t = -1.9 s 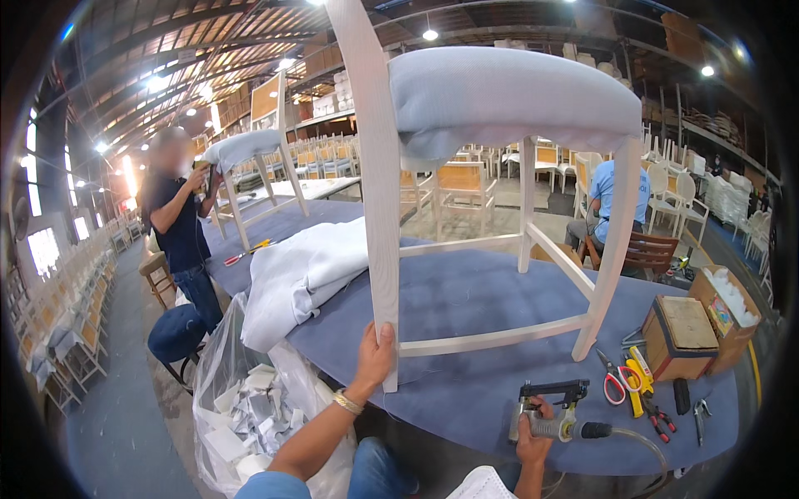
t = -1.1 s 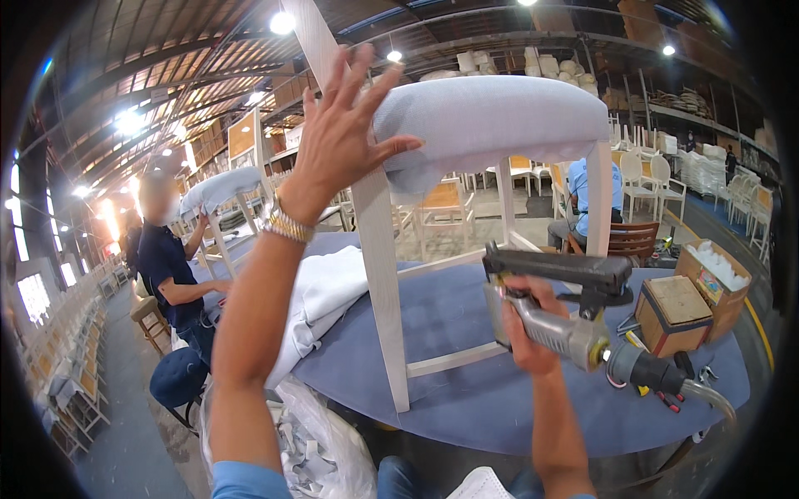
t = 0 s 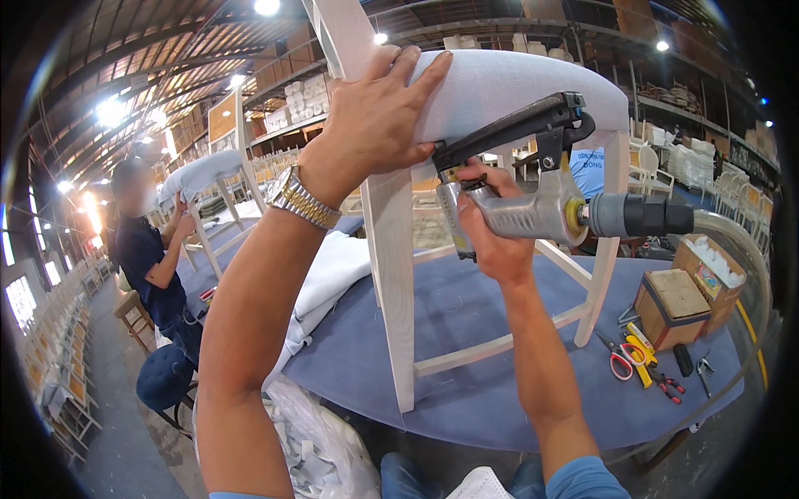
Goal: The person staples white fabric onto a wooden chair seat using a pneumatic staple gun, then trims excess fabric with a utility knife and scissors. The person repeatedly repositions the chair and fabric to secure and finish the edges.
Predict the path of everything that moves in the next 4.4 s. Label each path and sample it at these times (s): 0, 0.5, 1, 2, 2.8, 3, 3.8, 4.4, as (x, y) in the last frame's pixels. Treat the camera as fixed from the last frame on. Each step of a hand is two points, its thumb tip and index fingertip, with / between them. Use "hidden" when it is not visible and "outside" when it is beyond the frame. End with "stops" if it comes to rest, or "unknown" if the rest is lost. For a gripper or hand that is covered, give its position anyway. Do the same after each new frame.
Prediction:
wooden chair with white fabric seat: (493, 100) (493, 104) (479, 99) (471, 96) (468, 97) (472, 95) (452, 97) (496, 148)
pneumatic staple gun: (518, 181) (511, 170) (523, 168) (522, 164) (512, 181) (518, 188) (513, 178) (619, 407)
left hand: (420, 139)/(448, 56) (429, 133)/(444, 62) (403, 71)/(337, 45) (395, 73)/(374, 58) (390, 74)/(372, 54) (392, 74)/(370, 53) (389, 65)/(377, 41) (425, 107)/(362, 49)
right hand: (464, 200)/(465, 176) (461, 199)/(469, 178) (467, 200)/(469, 176) (461, 196)/(464, 172) (446, 208)/(449, 181) (448, 210)/(452, 183) (449, 195)/(455, 173) (611, 393)/(616, 382)

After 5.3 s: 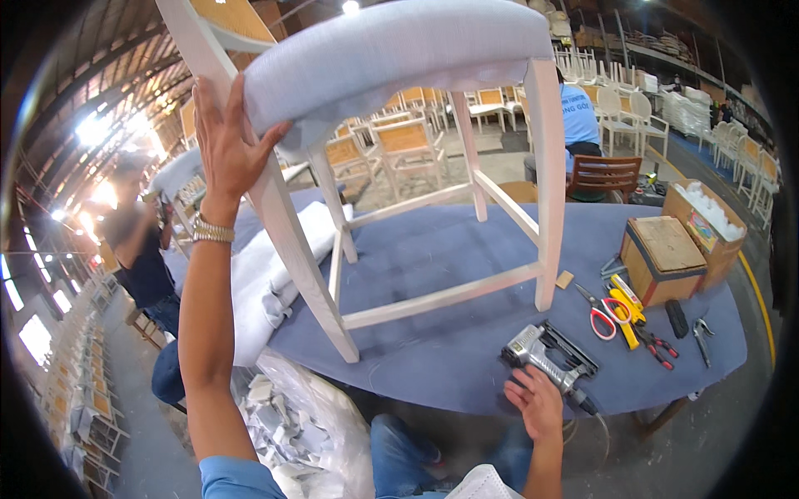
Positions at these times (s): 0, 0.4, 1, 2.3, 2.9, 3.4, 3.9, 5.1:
wooden chair with white fabric seat: (393, 69) (432, 49) (394, 53) (380, 66) (366, 68) (375, 66) (354, 75) (386, 71)
pneumatic staple gun: (549, 356) (549, 356) (586, 367) (561, 343) (486, 174) (464, 153) (490, 173) (432, 160)
left hand: (285, 126)/(247, 76) (431, 59)/outside (458, 66)/outside (365, 22)/(359, 3) (382, 86)/outside (372, 83)/outside (377, 154)/(400, 110) (346, 95)/(346, 16)
right hand: (540, 381)/(530, 373) (574, 377)/(562, 371) (592, 364)/(606, 356) (516, 338)/(535, 314) (413, 164)/(431, 134) (397, 158)/(404, 127) (424, 175)/(438, 144) (366, 165)/(375, 136)

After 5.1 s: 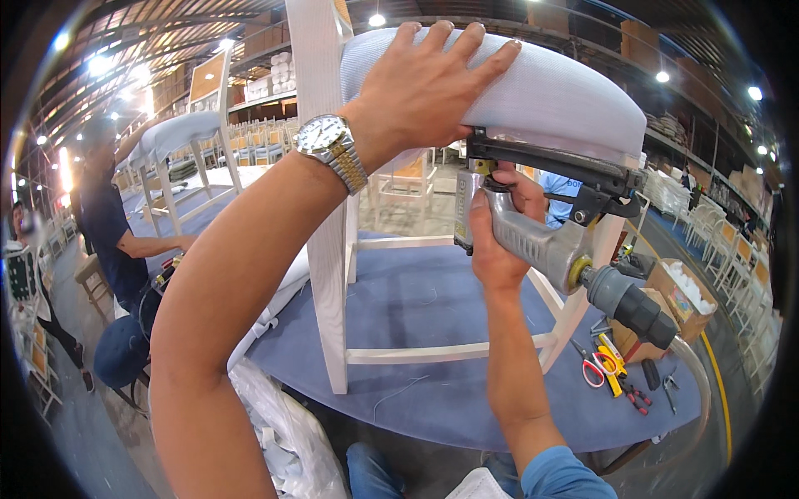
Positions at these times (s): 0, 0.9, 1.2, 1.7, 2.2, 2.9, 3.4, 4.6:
wooden chair with white fabric seat: (487, 106) (432, 107) (460, 284) (460, 284) (460, 284) (460, 284) (460, 284) (480, 99)
pneumatic staple gun: (537, 212) (583, 384) (593, 427) (574, 406) stops
yellow-handled screwdriver: (612, 382) (612, 382) (612, 382) (612, 382) (612, 382) (612, 382) (612, 382) (677, 285)
left hand: (461, 117)/(520, 48) (512, 194)/(513, 131) (445, 484)/(446, 447) outside/(558, 490) outside (494, 483)/(532, 482) outside (342, 96)/(304, 100)
right hand: (476, 198)/(500, 173) (568, 373)/(574, 360) (592, 410)/(586, 402) (555, 399)/(531, 419) (528, 413)/(521, 420) (533, 416)/(528, 417) (596, 407)/(593, 404) (661, 328)/(676, 293)

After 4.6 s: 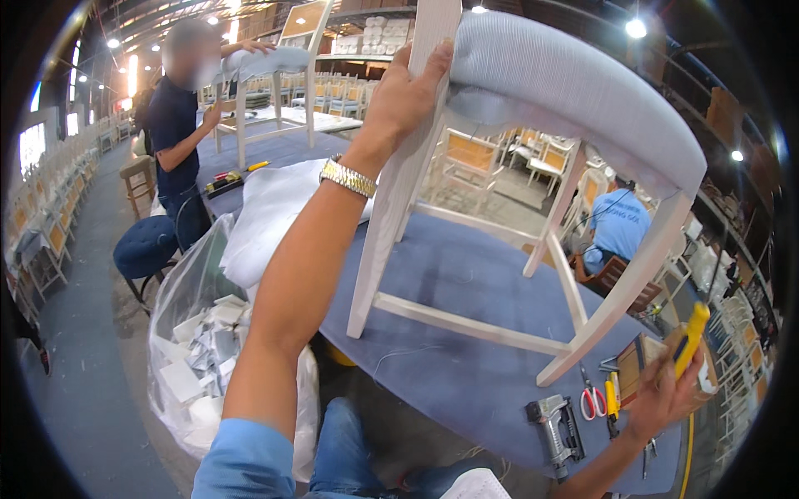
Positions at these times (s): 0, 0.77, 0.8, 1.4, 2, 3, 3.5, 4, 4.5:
yellow-handled screwdriver: (693, 331) (529, 130) (530, 129) (512, 143) (498, 148) (490, 149) (435, 251) (436, 406) (615, 420)
left hand: (449, 55)/(408, 52) (454, 66)/(430, 73) (454, 64)/(429, 72) (452, 59)/(422, 66) (448, 56)/(416, 66) (430, 50)/(416, 67) (392, 76)/(395, 71) (306, 328)/(335, 316) (260, 305)/(246, 286)
right hand: (668, 368)/(689, 341) (556, 176)/(542, 126) (556, 175)/(542, 124) (512, 176)/(522, 138) (498, 183)/(516, 145) (513, 150)/(478, 162) (461, 263)/(457, 246) (438, 423)/(451, 401) (589, 431)/(608, 419)

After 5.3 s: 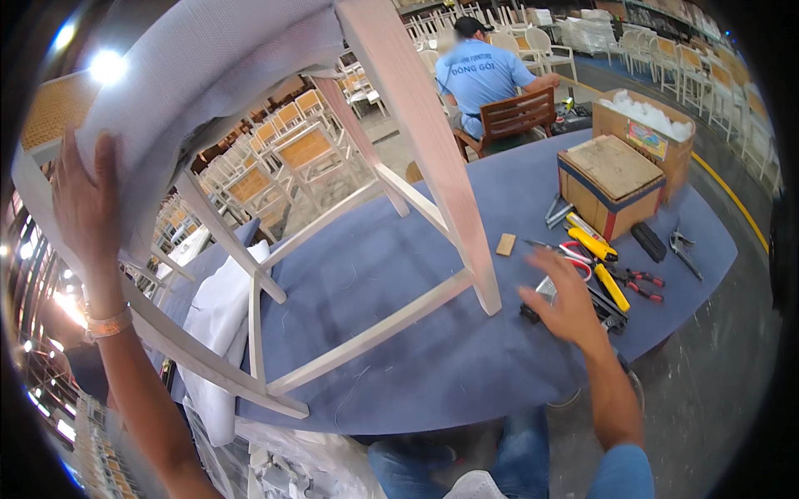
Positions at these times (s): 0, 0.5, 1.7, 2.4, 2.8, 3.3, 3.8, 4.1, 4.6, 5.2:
wooden chair with white fabric seat: (206, 75) (203, 107) (228, 146) (244, 182) (307, 181) (273, 164) (258, 160) (248, 162) (229, 156) (247, 109)
yellow-handled screwdriver: (609, 284) (609, 284) (609, 284) (609, 284) (609, 284) (609, 284) (609, 284) (609, 284) (609, 284) (603, 263)
left hand: (101, 141)/(74, 123) (127, 135)/(94, 128) (57, 272)/(75, 226) (134, 353)/(159, 330) (46, 221)/(66, 210) (98, 176)/(121, 158) (113, 287)/(146, 270) (118, 281)/(149, 266) (115, 301)/(129, 294) (254, 224)/(292, 225)
right hand: (526, 296)/(534, 257) (402, 118)/(390, 120) (444, 159)/(440, 161) (393, 133)/(390, 128) (469, 149)/(468, 143) (501, 128)/(473, 130) (419, 150)/(416, 143) (350, 151)/(348, 150) (307, 173)/(314, 185) (588, 308)/(597, 293)

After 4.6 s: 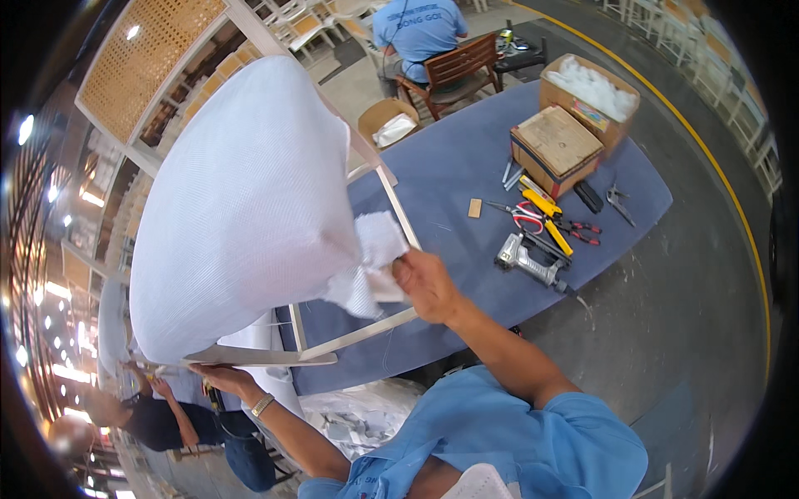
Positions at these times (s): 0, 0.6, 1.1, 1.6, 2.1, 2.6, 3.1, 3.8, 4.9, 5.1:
wooden chair with white fabric seat: (250, 212) (270, 167) (284, 148) (283, 168) (291, 171) (279, 162) (272, 167) (276, 159) stops
yellow-handled screwdriver: (557, 236) (554, 226) (570, 200) (558, 194) (541, 186) (513, 174) (512, 147) stops
red and white handled scissors: (523, 216) (523, 216) (523, 216) (523, 216) (523, 216) (523, 216) (512, 213) (498, 245) (445, 214) (445, 212)
left hand: (193, 371)/(193, 354) (359, 297)/(350, 267) (404, 188)/(393, 179) (358, 234)/(344, 197) (347, 213)/(328, 193) (367, 192)/(344, 168) (385, 180)/(362, 171) (389, 181)/(366, 162) (386, 179)/(381, 179) (384, 181)/(381, 181)
right hand: (394, 268)/(382, 258) (546, 249)/(552, 237) (518, 222)/(518, 213) (519, 213)/(518, 206) (520, 183)/(522, 168) (529, 219)/(526, 209) (529, 220)/(522, 205) (501, 295)/(473, 244) (424, 251)/(428, 218) (423, 252)/(429, 220)

